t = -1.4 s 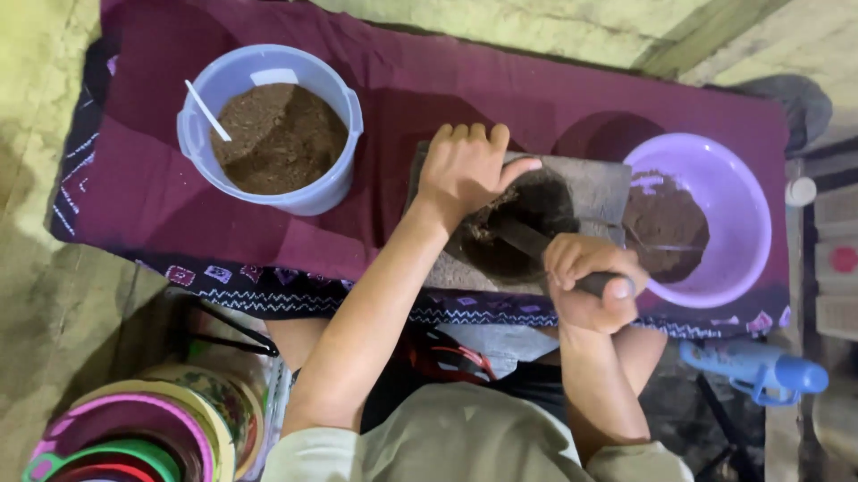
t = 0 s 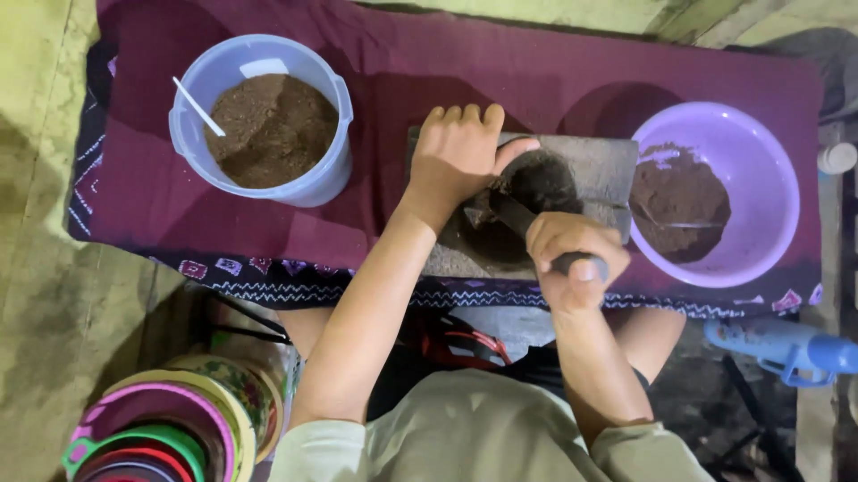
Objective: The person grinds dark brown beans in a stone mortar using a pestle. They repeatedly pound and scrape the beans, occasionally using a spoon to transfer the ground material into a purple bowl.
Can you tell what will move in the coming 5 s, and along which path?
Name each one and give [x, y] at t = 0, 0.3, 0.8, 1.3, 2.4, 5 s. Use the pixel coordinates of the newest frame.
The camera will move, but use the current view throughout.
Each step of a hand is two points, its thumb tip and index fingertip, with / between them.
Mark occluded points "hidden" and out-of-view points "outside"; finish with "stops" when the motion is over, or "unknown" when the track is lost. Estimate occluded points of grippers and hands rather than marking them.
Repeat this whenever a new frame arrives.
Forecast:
dark stone pestle: [539, 233] [534, 231] [540, 231] [546, 231] [588, 270] [543, 239]
right hand: [585, 270]/[542, 265] [615, 274]/[557, 272] [604, 258]/[553, 257] [600, 258]/[553, 257] [645, 315]/[585, 293] [586, 269]/[543, 266]

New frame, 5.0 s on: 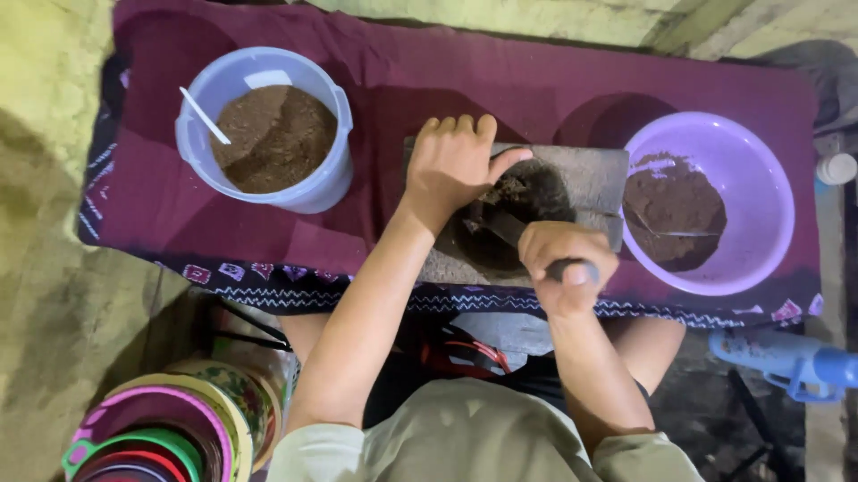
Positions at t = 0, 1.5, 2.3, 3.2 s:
dark stone pestle: [531, 242] [557, 246] [536, 220] [537, 232]
right hand: [573, 270]/[533, 269] [582, 250]/[538, 252] [580, 222]/[539, 232] [580, 239]/[538, 242]

